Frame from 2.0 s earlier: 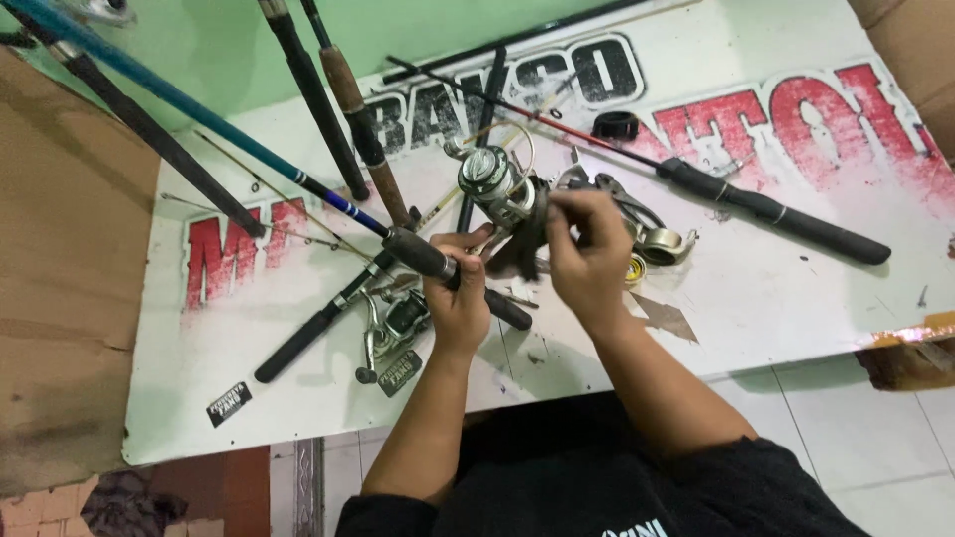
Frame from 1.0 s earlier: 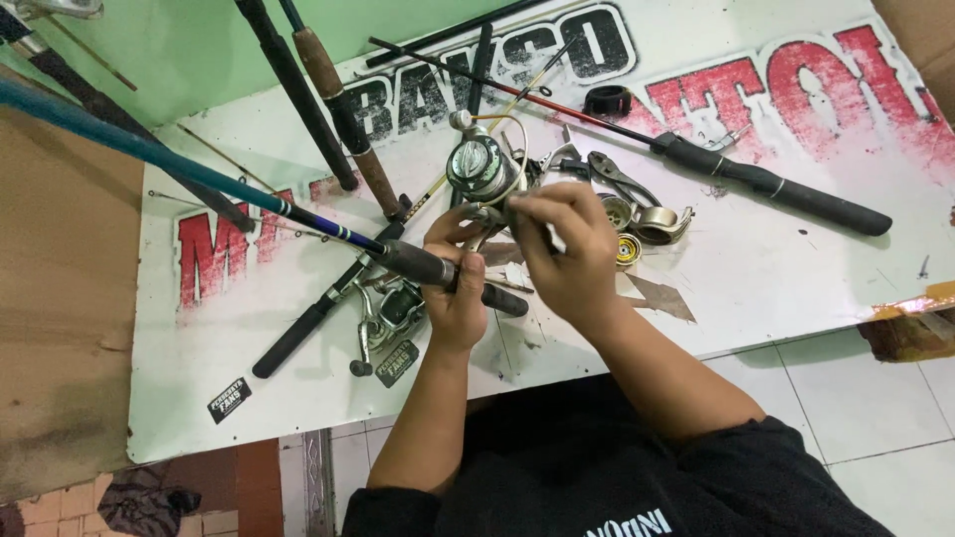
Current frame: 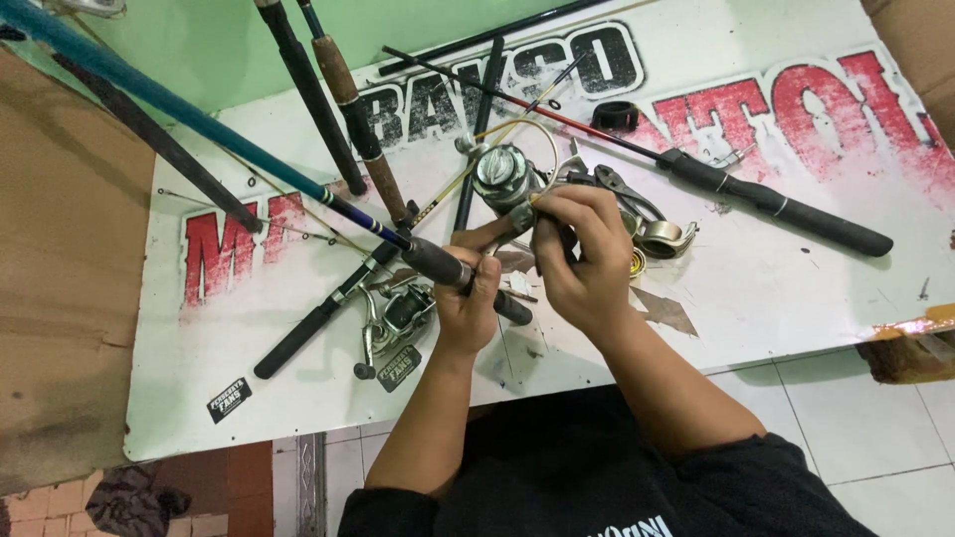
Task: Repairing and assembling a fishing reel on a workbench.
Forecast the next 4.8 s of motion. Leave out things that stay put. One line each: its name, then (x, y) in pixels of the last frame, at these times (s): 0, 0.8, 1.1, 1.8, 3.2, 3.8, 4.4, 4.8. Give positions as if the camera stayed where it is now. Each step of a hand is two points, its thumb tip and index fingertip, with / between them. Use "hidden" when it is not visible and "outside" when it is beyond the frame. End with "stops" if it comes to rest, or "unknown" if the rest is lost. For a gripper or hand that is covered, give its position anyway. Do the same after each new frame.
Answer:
blue fishing rod with black grip: (351, 212) (356, 202) (357, 211) (345, 212) (327, 217) (331, 217) (338, 208) (326, 220)
gray cleaning cloth: (546, 236) (559, 224) (565, 212) (561, 229) (556, 235) (554, 238) (557, 235) (578, 184)
right hand: (541, 216)/(534, 201) (547, 195)/(567, 161) (555, 189)/(567, 175) (541, 202)/(538, 192) (549, 216)/(548, 206) (546, 220)/(544, 212) (547, 216)/(546, 204) (567, 188)/(568, 180)

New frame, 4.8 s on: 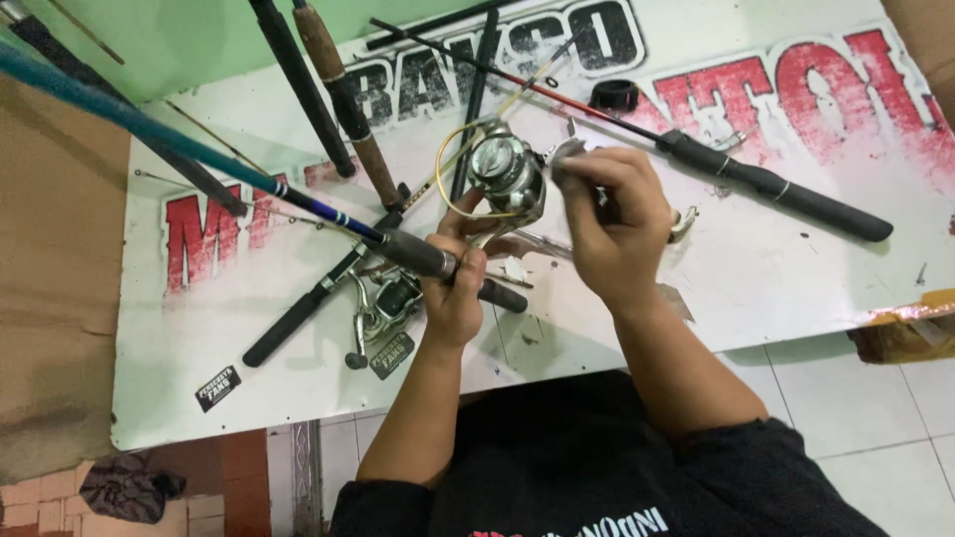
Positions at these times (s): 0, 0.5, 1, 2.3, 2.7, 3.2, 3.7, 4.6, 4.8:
silver spinning reel with gold bail: (504, 176) (488, 162) (486, 174) (523, 169) (518, 164) (523, 172) (504, 148) stops
blue fishing rod with black grip: (310, 204) (297, 195) (259, 210) (340, 152) (332, 157) (335, 164) (352, 173) (347, 155) (344, 161)
gray cleaning cloth: (575, 167) (536, 219) (577, 229) stops
left hand: (484, 254)/(477, 266) (464, 247)/(453, 264) (450, 245)/(443, 254) (466, 255)/(462, 228) (429, 202)/(436, 216) (437, 200)/(439, 228) (444, 187)/(452, 221) (437, 176)/(440, 213) (437, 178)/(441, 216)
right hand: (563, 172)/(565, 164) (525, 202)/(511, 204) (597, 196)/(600, 176) (470, 282)/(468, 249) (472, 280)/(462, 261) (479, 288)/(483, 280) (468, 279)/(482, 258) (466, 277)/(486, 262) (473, 286)/(488, 262)

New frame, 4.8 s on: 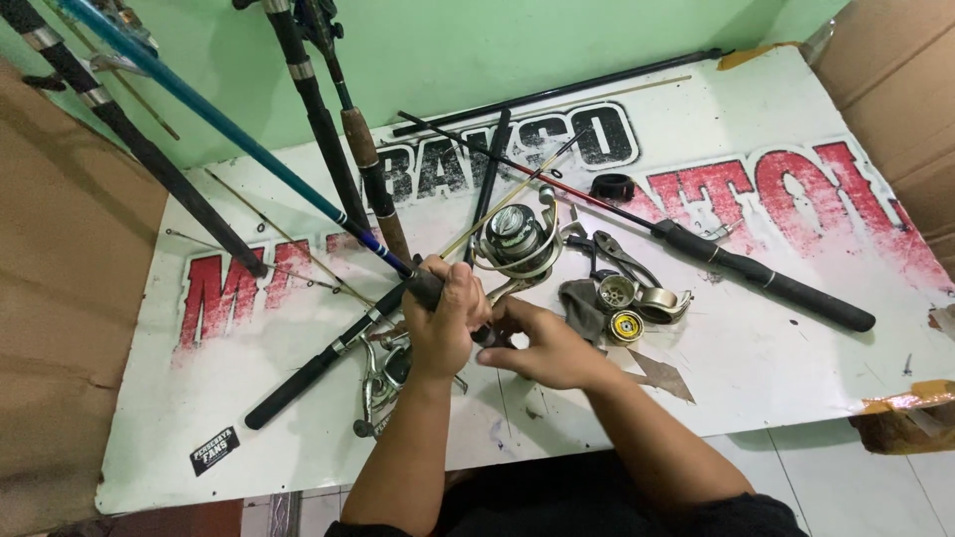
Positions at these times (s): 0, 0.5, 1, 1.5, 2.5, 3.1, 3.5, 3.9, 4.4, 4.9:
blue fishing rod with black grip: (370, 243) (368, 225) (363, 228) (363, 222) (384, 231) (395, 233) (388, 228) (388, 231) (377, 237) (378, 238)
left hand: (457, 263)/(458, 297) (454, 255)/(456, 281) (455, 256)/(455, 283) (460, 260)/(458, 291) (465, 267)/(463, 293) (477, 273)/(472, 302) (471, 267)/(469, 297) stops

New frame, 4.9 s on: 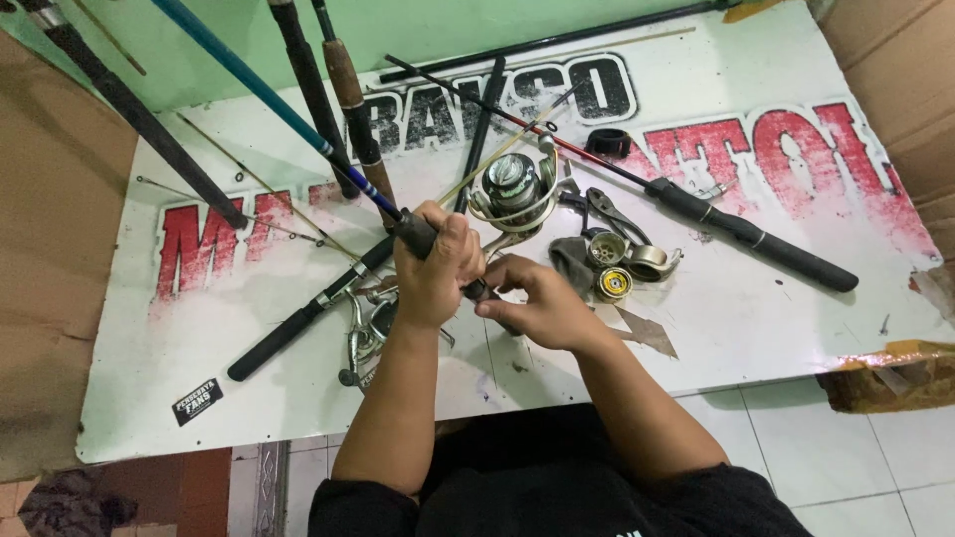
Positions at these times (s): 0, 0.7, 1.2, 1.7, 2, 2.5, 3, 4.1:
silver spinning reel with gold bail: (515, 192) (514, 195) (514, 199) (516, 197) (519, 198) (515, 198) (513, 194) (585, 201)
blue fishing rod with black grip: (358, 180) (353, 174) (360, 184) (364, 194) (367, 194) (361, 182) (349, 181) (369, 163)
left hand: (453, 216)/(449, 246) (452, 216)/(448, 249) (459, 221)/(455, 257) (458, 222)/(451, 257) (461, 225)/(454, 256) (456, 217)/(447, 250) (450, 217)/(441, 246) (438, 217)/(446, 208)
right hand: (478, 318)/(487, 296) (475, 322)/(482, 297) (466, 324)/(485, 297) (481, 325)/(483, 301) (478, 327)/(487, 293) (475, 325)/(488, 296) (470, 324)/(486, 292) (544, 220)/(566, 183)

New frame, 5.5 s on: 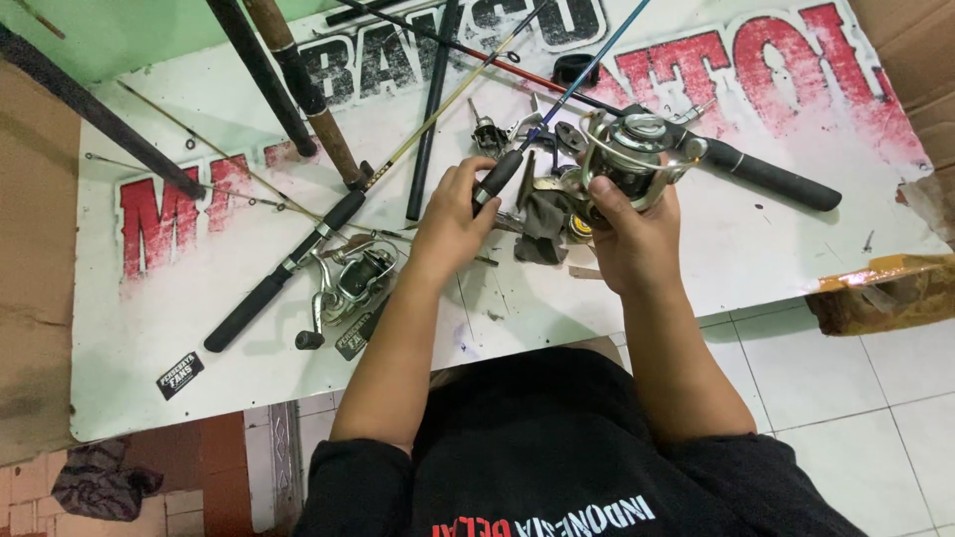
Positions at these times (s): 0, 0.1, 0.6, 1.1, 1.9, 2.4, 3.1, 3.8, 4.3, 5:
silver spinning reel with gold bail: (627, 158) (621, 158) (570, 159) (461, 183) (452, 182) (452, 180) (465, 187) (457, 179) (471, 189) (446, 181)
blue fishing rod with black grip: (530, 137) (531, 136) (517, 124) (504, 127) stops
left hand: (496, 203)/(492, 163) (502, 203)/(495, 167) (495, 217)/(482, 177) (468, 224)/(479, 194) (472, 221)/(448, 210) (466, 220)/(449, 206) (478, 220)/(456, 195) (465, 217)/(449, 209) (479, 224)/(461, 217) (458, 221)/(437, 205)
right hand: (596, 183)/(628, 138) (592, 184)/(622, 144) (556, 184)/(572, 137) (478, 212)/(488, 151) (488, 258)/(493, 260) (510, 217)/(510, 207) (487, 206)/(495, 169) (503, 211)/(519, 169) (484, 211)/(503, 133) (472, 293)/(482, 297)

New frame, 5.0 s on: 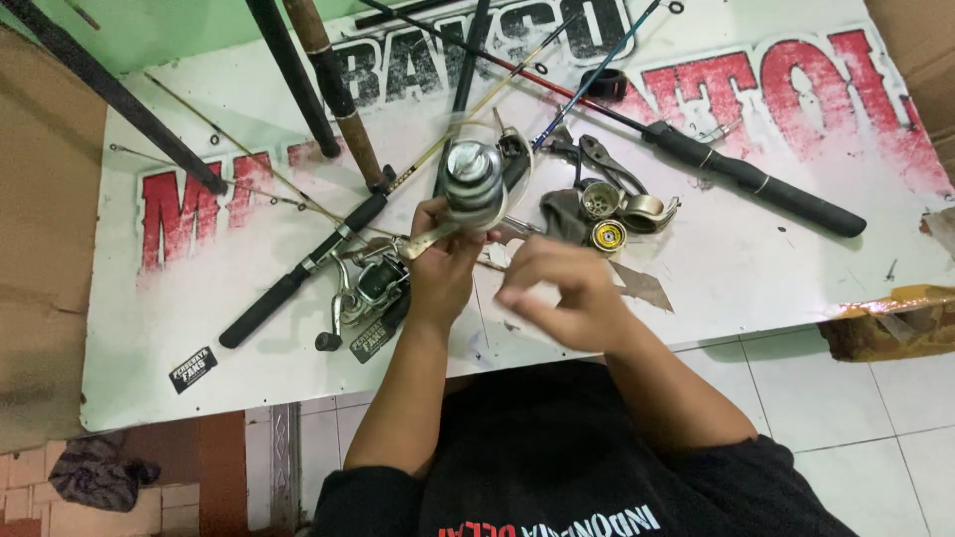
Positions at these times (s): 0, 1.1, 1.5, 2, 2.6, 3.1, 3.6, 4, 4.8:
silver spinning reel with gold bail: (472, 186) (496, 203) (473, 193) (464, 190) (478, 194) (487, 203) (474, 193) (481, 194) (473, 192)
left hand: (482, 227)/(460, 210) (504, 242)/(485, 221) (490, 233)/(471, 218) (473, 235)/(460, 217) (482, 240)/(468, 220) (496, 239)/(478, 222) (490, 234)/(472, 223) stops
right hand: (497, 302)/(506, 307) (518, 225)/(539, 152) (509, 303)/(501, 289) (541, 273)/(540, 271) (509, 237)/(533, 168) (533, 221)/(525, 208) (548, 263)/(532, 264) (548, 232)/(546, 210) (503, 286)/(506, 288)

